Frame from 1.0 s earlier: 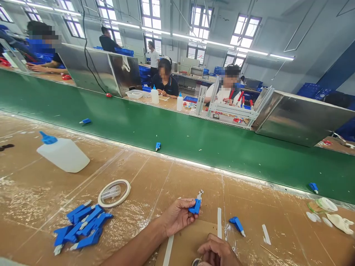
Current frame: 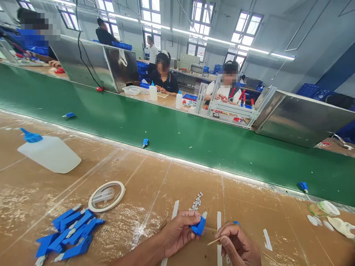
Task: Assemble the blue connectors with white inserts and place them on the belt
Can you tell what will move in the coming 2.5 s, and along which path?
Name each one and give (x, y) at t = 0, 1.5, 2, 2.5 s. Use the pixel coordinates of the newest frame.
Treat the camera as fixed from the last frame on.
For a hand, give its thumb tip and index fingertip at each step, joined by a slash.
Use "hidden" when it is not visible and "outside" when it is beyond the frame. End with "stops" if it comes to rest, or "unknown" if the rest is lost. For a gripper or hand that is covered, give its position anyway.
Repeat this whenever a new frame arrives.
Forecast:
blue connector with white tip: (200, 225) (188, 206) (186, 200) (186, 200)
left hand: (202, 217)/(199, 224) (190, 199)/(188, 202) (186, 195)/(185, 197) (187, 193)/(185, 197)

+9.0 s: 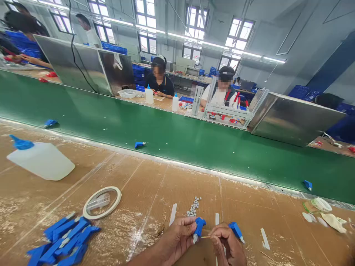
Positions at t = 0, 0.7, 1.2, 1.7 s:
blue connector with white tip: (199, 228) (198, 228) (198, 228) (188, 210)
thin wooden stick: (207, 237) (206, 234) (204, 235) outside
left hand: (200, 225)/(202, 224) (200, 226)/(204, 225) (200, 226)/(203, 226) (187, 207)/(189, 206)
right hand: (216, 236)/(210, 242) (209, 235)/(204, 240) (213, 239)/(208, 244) (204, 246)/(204, 241)

